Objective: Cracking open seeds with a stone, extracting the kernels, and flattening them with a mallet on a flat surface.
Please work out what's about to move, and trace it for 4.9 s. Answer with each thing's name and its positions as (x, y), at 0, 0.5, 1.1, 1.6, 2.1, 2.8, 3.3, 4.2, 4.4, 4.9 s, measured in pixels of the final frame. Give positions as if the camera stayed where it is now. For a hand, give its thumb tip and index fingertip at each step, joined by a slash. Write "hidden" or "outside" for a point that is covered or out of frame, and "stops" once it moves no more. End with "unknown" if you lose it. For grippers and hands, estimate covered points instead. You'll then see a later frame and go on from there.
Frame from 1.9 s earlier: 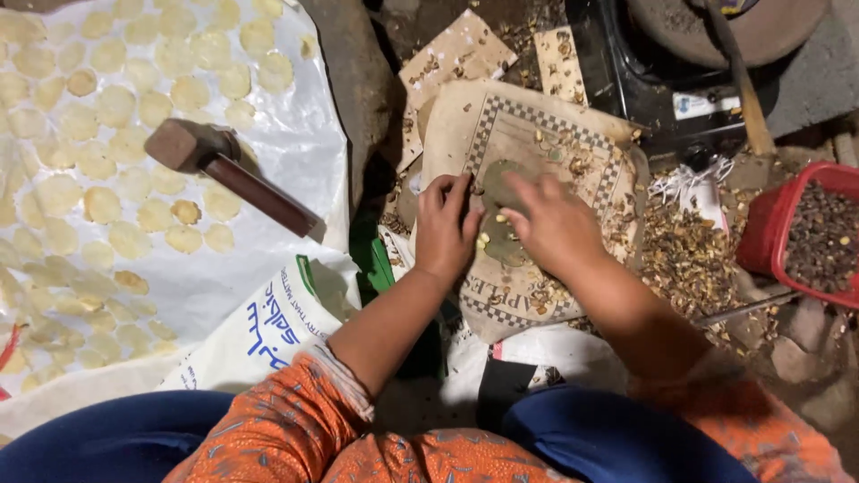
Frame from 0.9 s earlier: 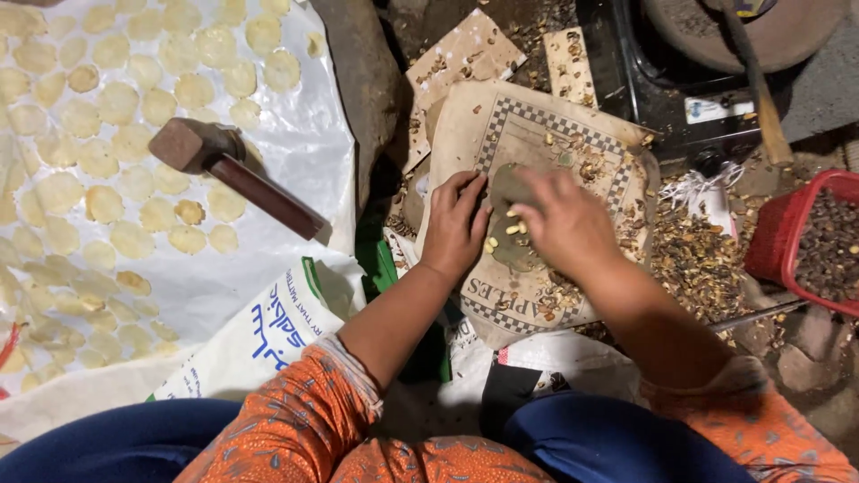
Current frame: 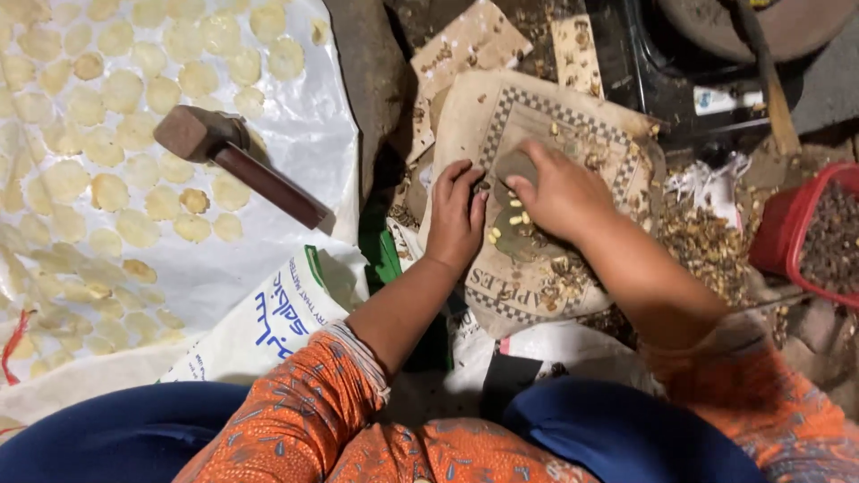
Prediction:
round grey stone: (519, 169) (541, 180) (546, 191) (530, 188) (534, 162) (527, 172) (526, 165) (513, 162) (516, 166) (585, 160)
left hand: (482, 196)/(478, 172) (485, 194)/(484, 174) (503, 182)/(499, 173) (477, 212)/(478, 191) (479, 198)/(479, 180) (484, 179)/(481, 168) (468, 196)/(474, 177) (506, 223)/(473, 166) (504, 223)/(476, 167) (489, 226)/(473, 178)
right hand: (511, 179)/(522, 148) (527, 190)/(539, 163) (536, 198)/(559, 174) (511, 209)/(504, 179) (524, 179)/(537, 142) (514, 195)/(514, 159) (516, 175)/(530, 140) (502, 174)/(512, 137) (505, 176)/(522, 145) (576, 195)/(575, 150)

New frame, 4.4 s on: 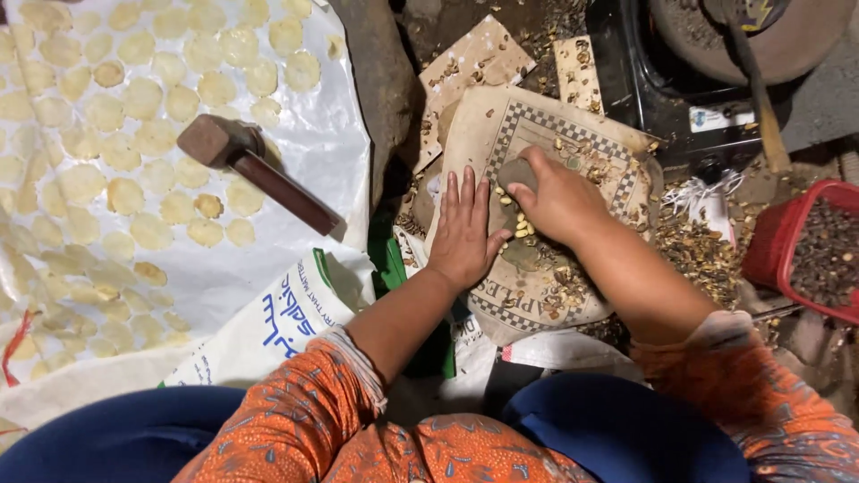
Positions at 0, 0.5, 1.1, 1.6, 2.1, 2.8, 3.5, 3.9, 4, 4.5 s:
round grey stone: (519, 177) (587, 173) stops
handful of pale yellow kernels: hidden (529, 217) (529, 217) (529, 217) (529, 217) (529, 217) (529, 217) (529, 217) (486, 207) (496, 218)
left hand: (509, 232)/(483, 178) (495, 234)/(479, 188) (513, 252)/(524, 235) (504, 213)/(495, 208) (518, 235)/(524, 221) (509, 223)/(503, 226) (505, 197)/(511, 187) (493, 190)/(495, 187) (477, 184)/(484, 188) (483, 183)/(507, 192)
right hand: (511, 187)/(527, 157) (579, 206)/(578, 163) (523, 216)/(521, 199) (567, 220)/(571, 215) (548, 222)/(553, 216) (664, 92)/(656, 95) (557, 195)/(550, 181) (546, 199)/(547, 199) (531, 214)/(526, 209) (533, 197)/(529, 190)

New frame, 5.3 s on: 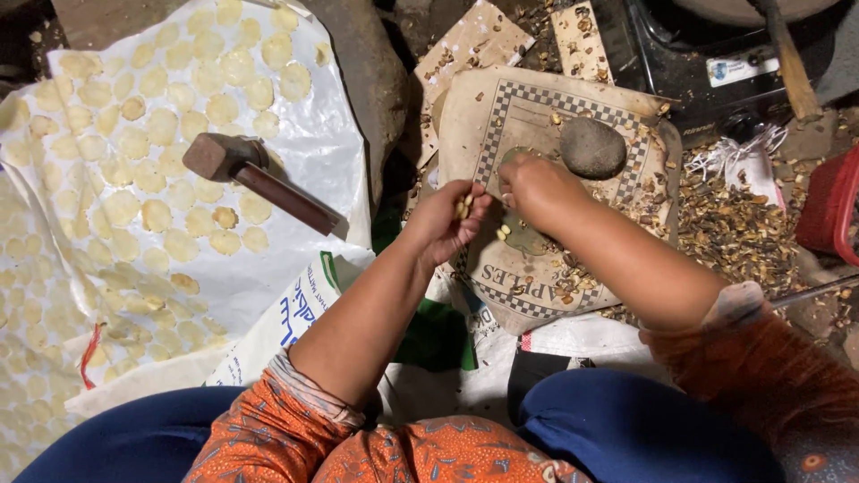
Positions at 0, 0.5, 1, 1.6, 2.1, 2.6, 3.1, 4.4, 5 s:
mallet with dark brown handle: (248, 174) (248, 174) (248, 174) (248, 174) (248, 174) (298, 156) (354, 170) (338, 81) (326, 71)
handful of pale yellow kernels: (464, 205) (465, 205) (466, 205) (479, 217) (30, 95) hidden hidden hidden hidden
left hand: (469, 182)/(479, 190) (504, 241)/(504, 232) (457, 182)/(480, 179) (473, 190)/(495, 194) (4, 34)/(31, 33) (183, 150)/(170, 139) (184, 156)/(176, 150) (179, 148)/(155, 130) (172, 143)/(162, 132)
right hand: (514, 198)/(509, 186) (526, 195)/(546, 191) (523, 219)/(531, 207) (493, 212)/(485, 193) (290, 208)/(293, 184) (298, 178)/(311, 146) (351, 186)/(368, 160) (329, 91)/(360, 74) (324, 89)/(342, 65)

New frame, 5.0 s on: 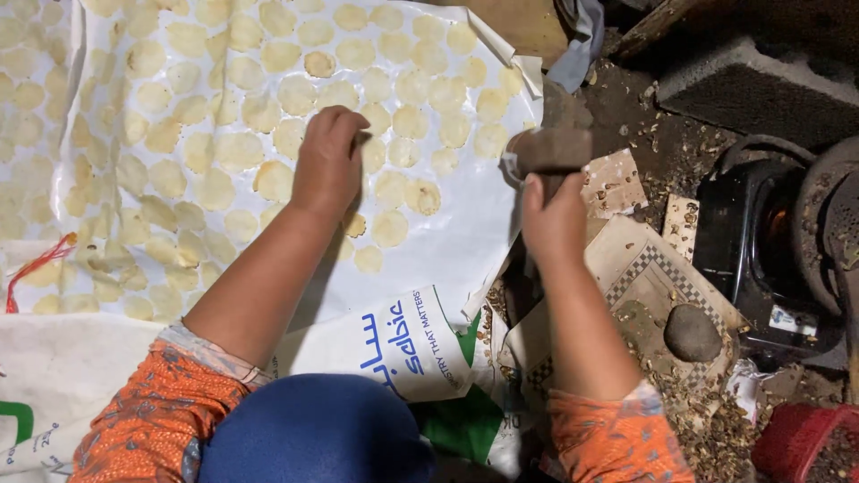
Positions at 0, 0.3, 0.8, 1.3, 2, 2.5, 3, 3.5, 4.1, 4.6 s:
mallet with dark brown handle: (550, 169) (614, 166) (552, 163) (557, 143) (498, 181) (491, 170) (490, 183) (492, 187) (499, 204) (493, 242)
white plastic sheet with flattened chips: (307, 184) (307, 184) (307, 184) (307, 184) (307, 184) (307, 184) (307, 184) (304, 177) (293, 149) (288, 141)
left hand: (360, 139)/(363, 125) (497, 185)/(517, 165) (373, 191)/(344, 136) (340, 148)/(344, 136) (413, 148)/(412, 123) (369, 153)/(371, 142) (429, 172)/(434, 140) (361, 191)/(349, 157) (336, 146)/(331, 121) (264, 123)/(267, 102)
right hand: (534, 179)/(558, 168) (590, 175)/(602, 179) (540, 163)/(552, 175) (544, 147)/(562, 152) (491, 184)/(528, 171) (478, 182)/(515, 163) (480, 195)/(515, 190) (486, 190)/(513, 178) (477, 219)/(508, 200) (480, 253)/(506, 235)

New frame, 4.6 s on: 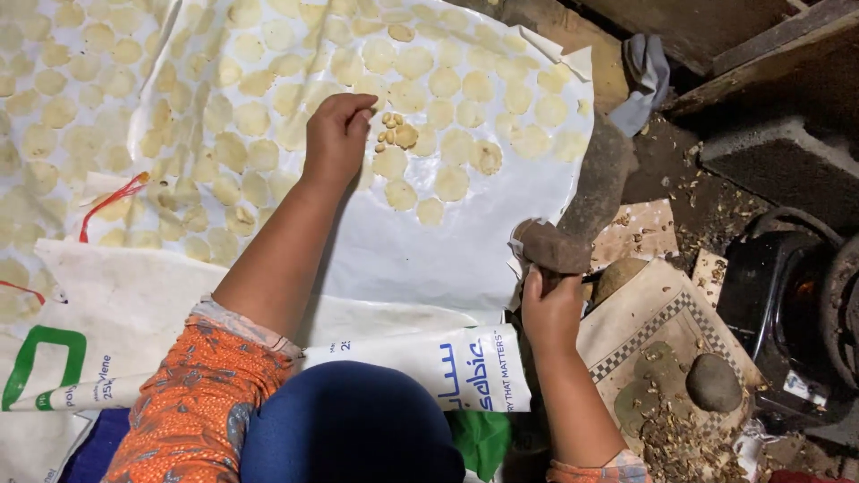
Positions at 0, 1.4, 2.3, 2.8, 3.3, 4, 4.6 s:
mallet with dark brown handle: (552, 262) (595, 166) (626, 186) (618, 162) (572, 191) (619, 166) (564, 166)
left hand: (362, 114)/(369, 96) (425, 139)/(428, 125) (536, 162)/(553, 141) (417, 134)/(417, 118) (409, 128)/(414, 112) (507, 172)/(514, 166) (386, 149)/(388, 134)
right hand: (534, 270)/(561, 257) (577, 173)/(589, 181) (599, 191)/(620, 184) (592, 171)/(611, 189) (555, 193)/(581, 180) (603, 175)/(616, 184) (547, 173)/(565, 179)

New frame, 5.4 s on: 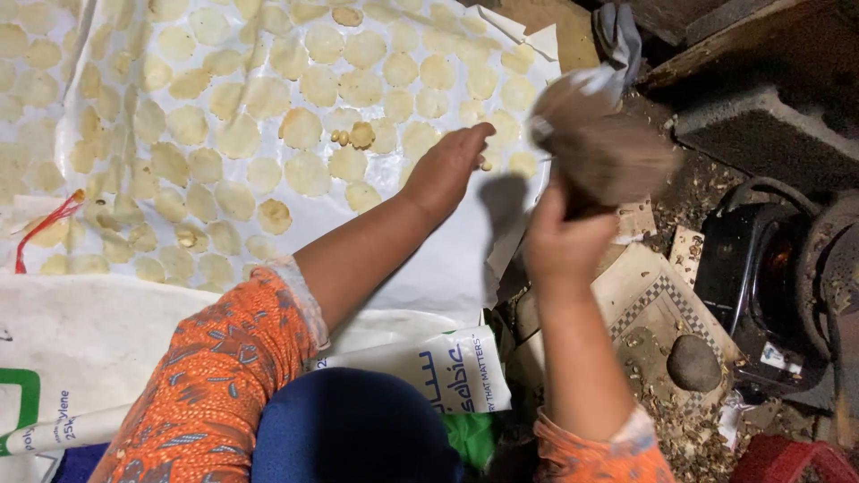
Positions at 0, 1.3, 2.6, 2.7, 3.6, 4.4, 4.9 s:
mallet with dark brown handle: (593, 168) (469, 193) (518, 174) (490, 193) (466, 214) (481, 234) (481, 234)
white plastic sheet with flattened chips: (330, 133) (330, 133) (335, 139) (332, 139) (337, 89) (385, 115) (385, 115)
slotted ladle with wooden handle: (851, 352) (851, 352) (851, 352) (851, 352) (851, 352) (840, 355) outside
left hand: (472, 158)/(490, 133) (347, 142)/(346, 110) (332, 133)/(310, 103) (341, 134)/(316, 93) (382, 75)/(352, 23) (283, 298)/(298, 220) (444, 437)/(466, 369)
right hand: (545, 182)/(562, 181) (456, 209)/(492, 187) (487, 190)/(515, 183) (468, 204)/(494, 196) (456, 232)/(490, 205) (823, 375)/(795, 371) (842, 414)/outside

